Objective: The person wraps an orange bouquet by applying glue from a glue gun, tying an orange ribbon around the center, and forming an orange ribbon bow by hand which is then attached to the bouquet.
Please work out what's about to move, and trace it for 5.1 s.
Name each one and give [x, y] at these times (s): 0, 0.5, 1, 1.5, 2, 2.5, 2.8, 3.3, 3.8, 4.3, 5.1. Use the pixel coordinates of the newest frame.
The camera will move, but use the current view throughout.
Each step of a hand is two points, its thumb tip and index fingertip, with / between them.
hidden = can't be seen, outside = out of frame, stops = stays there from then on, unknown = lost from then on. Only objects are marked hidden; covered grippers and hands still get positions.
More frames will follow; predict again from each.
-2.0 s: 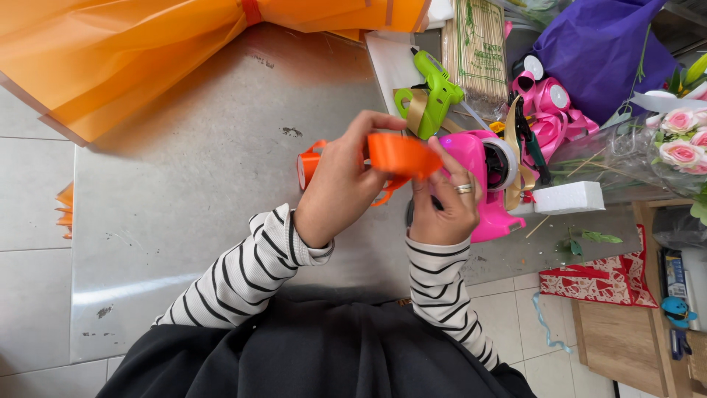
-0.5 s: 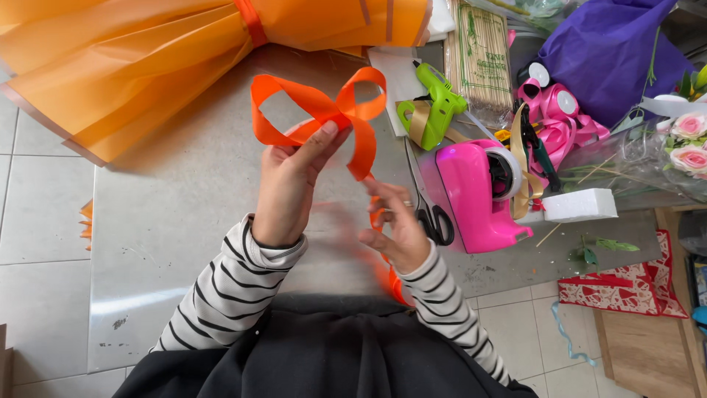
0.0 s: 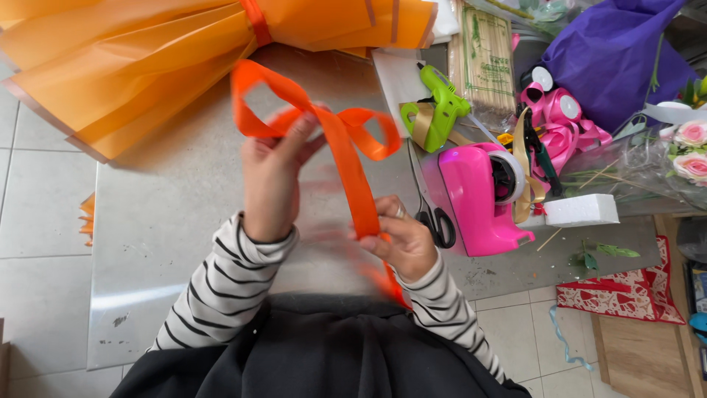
orange ribbon bow: [318, 117] [391, 167] [414, 183] [431, 175] [502, 171] [486, 195] [480, 187] [480, 188] [454, 187] [489, 187] [526, 261]
orange ribbon roll: [395, 287] [382, 273] stops
left hand: [318, 118]/[316, 109] [388, 181]/[387, 171] [389, 205]/[373, 141] [412, 197]/[416, 189] [442, 243]/[434, 186] [442, 247]/[439, 198] [397, 213]/[392, 221] [400, 207]/[413, 179] [420, 210]/[417, 203] [390, 194]/[402, 260] [397, 229]/[404, 239]
right hand: [363, 252]/[361, 244] [388, 210]/[384, 189] [417, 202]/[414, 193] [424, 198]/[419, 190] [508, 190]/[508, 173] [499, 211]/[493, 207] [485, 204]/[483, 189] [486, 200]/[496, 182] [444, 207]/[451, 196] [488, 198]/[491, 194] [537, 270]/[532, 258]

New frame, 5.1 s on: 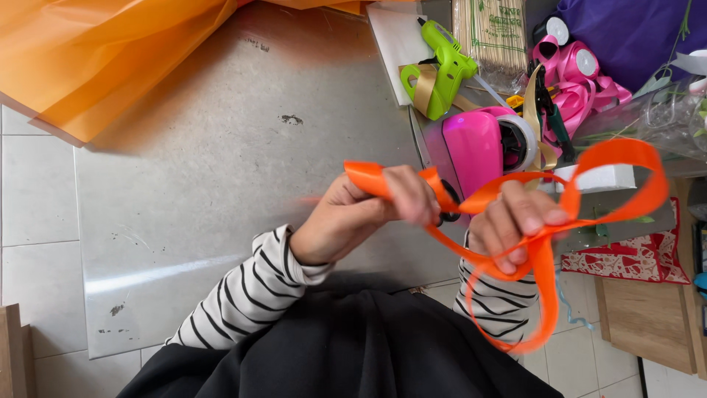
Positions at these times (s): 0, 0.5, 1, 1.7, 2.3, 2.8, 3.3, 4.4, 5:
orange ribbon bow: [544, 234] [424, 239] [430, 189] [439, 199] [438, 192] [436, 190] [425, 187] [355, 135] [295, 81]
left hand: [400, 205]/[409, 216] [418, 224]/[395, 255] [411, 186]/[409, 175] [423, 218]/[429, 220] [416, 194]/[422, 187] [424, 205]/[412, 175] [372, 188]/[383, 180] [359, 129]/[344, 143] [274, 57]/[275, 65]
right hand: [553, 242]/[548, 229] [430, 245]/[426, 232] [420, 226]/[433, 198] [430, 205]/[437, 185] [420, 209]/[439, 190] [412, 207]/[433, 185] [449, 254]/[448, 242] [456, 262]/[424, 211] [392, 266]/[386, 257]

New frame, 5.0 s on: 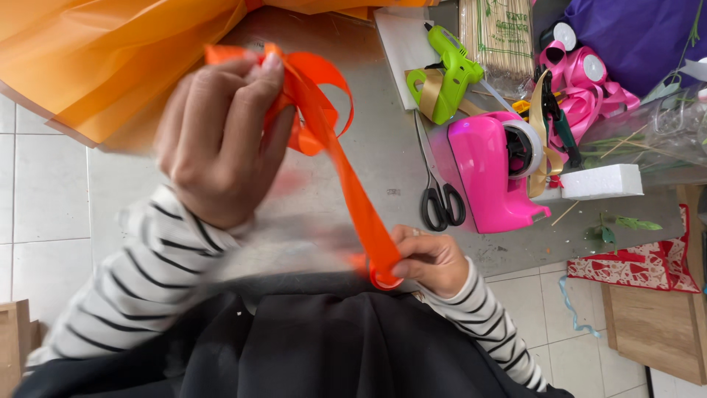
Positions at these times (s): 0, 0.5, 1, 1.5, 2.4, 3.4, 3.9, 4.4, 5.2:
orange ribbon bow: [300, 97] [363, 177] [373, 193] [373, 190] [390, 149] [404, 89] [416, 91] [455, 100] [436, 167]
black-handled scissors: [435, 186] [435, 186] [435, 186] [435, 186] [435, 186] [458, 230] [373, 230] [340, 207] [423, 231]
left hand: [281, 78]/[281, 85] [349, 199]/[340, 204] [354, 213]/[350, 212] [357, 214]/[358, 209] [378, 172]/[348, 179] [391, 98]/[390, 60] [409, 108]/[402, 69] [427, 123]/[428, 81] [409, 140]/[408, 160]
right hand: [393, 276]/[387, 266] [372, 213]/[376, 192] [356, 220]/[375, 181] [369, 219]/[377, 194] [414, 204]/[414, 202] [428, 273]/[435, 243] [365, 277]/[387, 240] [342, 234]/[360, 212] [474, 199]/[504, 163]

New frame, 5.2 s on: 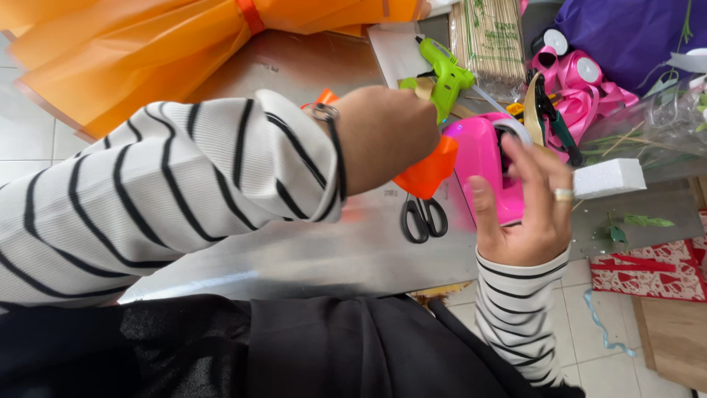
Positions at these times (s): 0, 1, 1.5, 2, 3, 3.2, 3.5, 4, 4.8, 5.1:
orange ribbon bow: [425, 164] [381, 149] [374, 154] [378, 167] [374, 177] [380, 175] [403, 205] [379, 150] [222, 110] [152, 92]
left hand: [398, 140]/[399, 159] [368, 180]/[353, 181] [381, 176]/[372, 175] [382, 186]/[380, 182] [388, 201]/[353, 167] [378, 204]/[347, 160] [384, 196]/[414, 156] [398, 176]/[395, 170] unknown
right hand: [458, 189]/[485, 154] [396, 181]/[410, 193] [401, 178]/[406, 180] [401, 195]/[403, 199] [379, 207]/[387, 209] [391, 203]/[400, 203] [391, 192]/[412, 199] [387, 166]/[394, 161] [308, 185]/[314, 143] [303, 191]/[326, 187]

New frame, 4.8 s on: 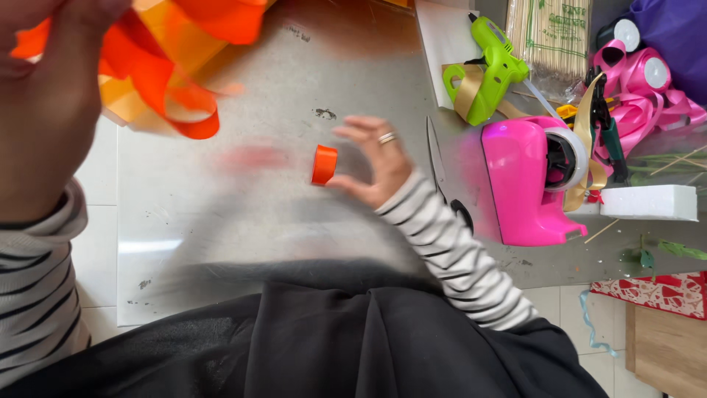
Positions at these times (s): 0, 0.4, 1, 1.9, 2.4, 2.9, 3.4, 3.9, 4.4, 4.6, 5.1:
orange ribbon bow: [252, 93] [170, 61] [318, 46] [452, 202] [460, 127] [461, 115] [434, 42] [415, 105] [419, 149] [427, 159] [426, 158]
orange ribbon roll: [324, 165] [328, 158] [639, 200] [503, 81] [479, 126] [454, 170] [447, 146] [434, 187] [401, 201] [415, 196] [412, 220]
right hand: [336, 179]/[347, 132] [328, 181]/[352, 179] [565, 261]/[536, 245] [472, 73]/[486, 79] [458, 209]/[473, 190] [426, 181]/[419, 184] [444, 219]/[446, 206] [449, 206]/[447, 204] [400, 215]/[433, 183] [395, 213]/[416, 171] [393, 227]/[394, 227]

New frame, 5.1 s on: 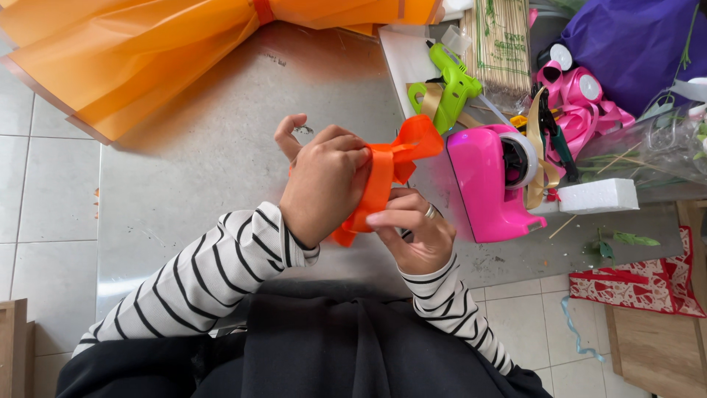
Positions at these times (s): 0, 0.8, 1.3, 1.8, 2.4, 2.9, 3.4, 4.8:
orange ribbon bow: [392, 160] [325, 83] [395, 154] [400, 178] [396, 177] [402, 172] [408, 183] [395, 230]
orange ribbon roll: [376, 193] [366, 196] [382, 169] [383, 178] [384, 179] [386, 174] [395, 188] hidden
left hand: [369, 171]/[373, 172] [296, 102]/[293, 123] [363, 160]/[364, 172] [380, 186]/[366, 207] [377, 189]/[376, 189] [377, 183]/[377, 182] [388, 197]/[387, 194] [375, 240]/[377, 252]
right hand: [367, 224]/[368, 223] [418, 284]/[418, 287] [384, 234]/[394, 187] [390, 201]/[406, 173] [381, 197]/[387, 181] [393, 187]/[408, 182] [401, 199]/[409, 178] [425, 224]/[414, 221]

